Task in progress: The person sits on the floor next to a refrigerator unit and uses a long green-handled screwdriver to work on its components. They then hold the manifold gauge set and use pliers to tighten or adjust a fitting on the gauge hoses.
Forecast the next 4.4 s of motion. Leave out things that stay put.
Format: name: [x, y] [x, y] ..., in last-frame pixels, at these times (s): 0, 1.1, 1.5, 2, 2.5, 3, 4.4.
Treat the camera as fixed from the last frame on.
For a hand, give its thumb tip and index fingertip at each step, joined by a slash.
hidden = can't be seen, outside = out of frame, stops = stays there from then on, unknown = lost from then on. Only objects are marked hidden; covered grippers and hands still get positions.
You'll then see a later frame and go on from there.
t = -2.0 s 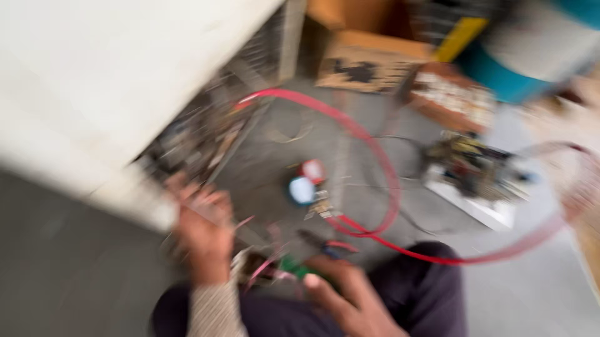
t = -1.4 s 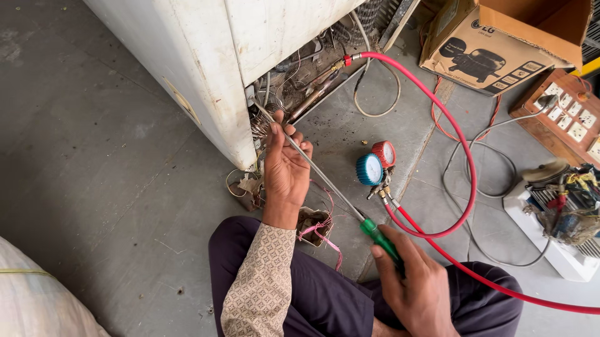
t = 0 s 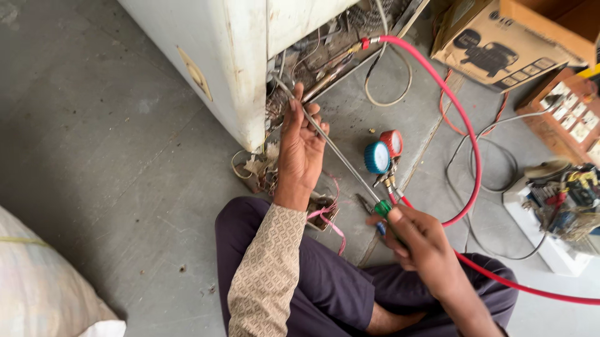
long green-handled screwdriver: [347, 165] [363, 149] [359, 158] [363, 150] [364, 158] [331, 193] [308, 198]
left hand: [292, 106]/[299, 85] [307, 94]/[315, 74] [305, 99]/[313, 80] [317, 97]/[318, 79] [317, 106]/[324, 98] [297, 144]/[298, 134] [275, 151]/[267, 137]
right hand: [394, 210]/[378, 218] [418, 199]/[425, 231] [416, 200]/[411, 227] [422, 199]/[405, 229] [420, 213]/[402, 235] [361, 218]/[353, 228] [345, 229]/[336, 247]

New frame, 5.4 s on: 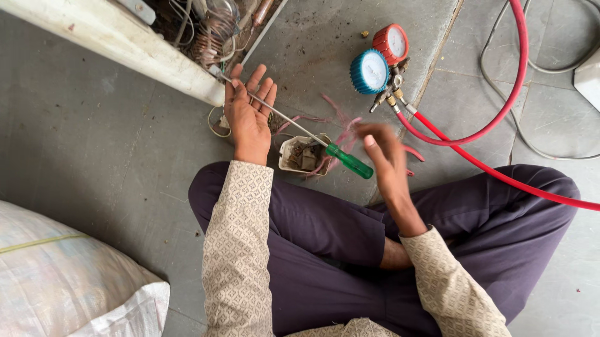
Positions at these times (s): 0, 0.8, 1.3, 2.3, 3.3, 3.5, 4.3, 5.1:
long green-handled screwdriver: [296, 124] [302, 122] [311, 124] [310, 130] [307, 116] [308, 114] [300, 108] [302, 104]
left hand: [232, 79]/[240, 66] [238, 86]/[245, 69] [241, 85]/[246, 70] [233, 78]/[240, 70] [232, 65]/[240, 59] stops
right hand: [372, 133]/[357, 134] [345, 161]/[354, 151] [360, 152]/[353, 146] [370, 145]/[339, 155] [359, 148]/[356, 138] [374, 134]/[352, 135] [375, 128]/[352, 131] [366, 137]/[366, 127]

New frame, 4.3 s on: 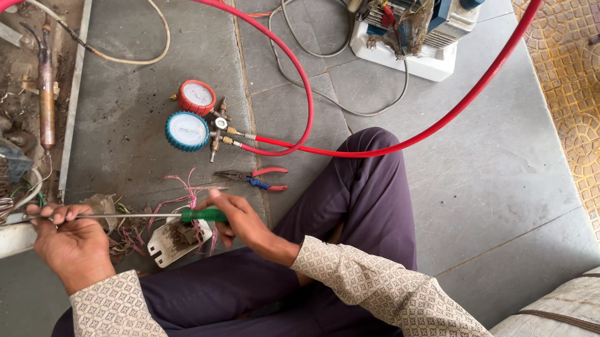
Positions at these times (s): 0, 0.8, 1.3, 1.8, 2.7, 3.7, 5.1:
long green-handled screwdriver: [131, 215] [136, 207] [135, 214] [135, 210] [139, 211] [141, 209] [144, 210]
left hand: [27, 212]/[33, 211] [31, 215]/[39, 204] [32, 215]/[41, 202] [35, 211]/[42, 200] [40, 211]/[45, 198] [46, 205]/[53, 201] [49, 210]/[56, 200]
right hand: [209, 197]/[194, 208] [213, 204]/[212, 192] [212, 198]/[203, 206] [218, 191]/[204, 200] [217, 195]/[205, 204] [222, 198]/[214, 203] [228, 195]/[221, 205]

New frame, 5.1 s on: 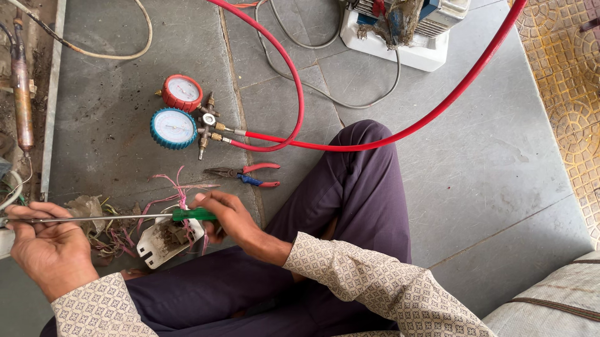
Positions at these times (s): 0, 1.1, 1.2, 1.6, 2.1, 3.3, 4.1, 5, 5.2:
long green-handled screwdriver: [111, 218] [113, 218] [113, 218] [112, 216] [111, 213] [119, 209] stops
left hand: [5, 221]/[13, 211] [7, 214]/[13, 205] [4, 211]/[12, 202] [0, 211]/[14, 206] [3, 216]/[13, 211] outside/[10, 203] [4, 212]/[19, 204] [11, 208]/[22, 204] [12, 206]/[21, 203]
right hand: [200, 200]/[193, 210] [204, 198]/[194, 217] [198, 199]/[199, 224] [201, 206]/[193, 207] [204, 196]/[192, 209] [201, 203]/[199, 196] [202, 209]/[204, 191] [203, 206]/[201, 204] [201, 208]/[196, 205]

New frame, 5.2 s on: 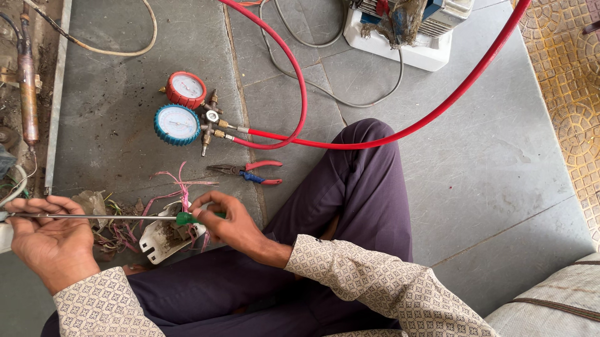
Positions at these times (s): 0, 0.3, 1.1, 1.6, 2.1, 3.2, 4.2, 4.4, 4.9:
long green-handled screwdriver: [116, 217] [115, 216] [118, 211] [118, 212] [117, 210] [127, 209] [130, 211] [164, 209] [152, 194]
left hand: [6, 210]/[15, 208] [6, 211]/[12, 206] [11, 211]/[17, 206] [8, 212]/[18, 203] [13, 207]/[21, 206] [30, 204]/[34, 206] [34, 198]/[34, 200] [39, 203]/[29, 198] [22, 190]/[24, 181]
right hand: [196, 215]/[191, 212] [202, 199]/[186, 208] [204, 198]/[193, 201] [203, 199]/[195, 205] [197, 203]/[199, 207] [200, 216]/[196, 201] [209, 212]/[194, 203] [217, 196]/[205, 217] [217, 178]/[205, 198]

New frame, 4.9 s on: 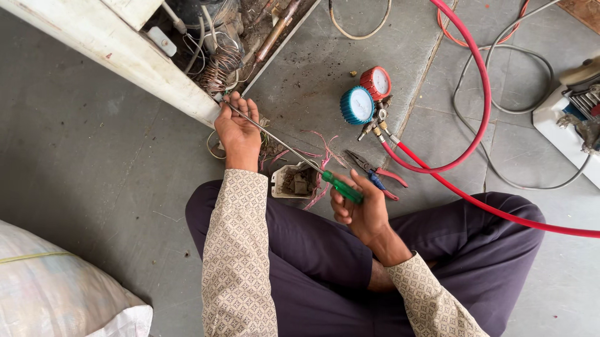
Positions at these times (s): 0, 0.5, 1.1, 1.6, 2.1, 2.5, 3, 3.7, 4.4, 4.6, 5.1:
left hand: [218, 95]/[224, 90] [218, 95]/[225, 93] [218, 100]/[224, 96] [218, 100]/[226, 89] [219, 100]/[227, 94] [218, 99]/[227, 95] [220, 98]/[227, 93] [235, 111]/[249, 107] [237, 111]/[251, 109] [236, 110]/[253, 107] [236, 112]/[247, 107]
right hand: [352, 171]/[330, 180] [332, 186]/[326, 178] [332, 182]/[325, 200] [336, 181]/[328, 186] [339, 181]/[334, 186] [336, 181]/[323, 194] [338, 184]/[329, 183] [350, 189]/[325, 200] [343, 195]/[337, 182] [350, 183]/[345, 200] [340, 192]/[332, 195]

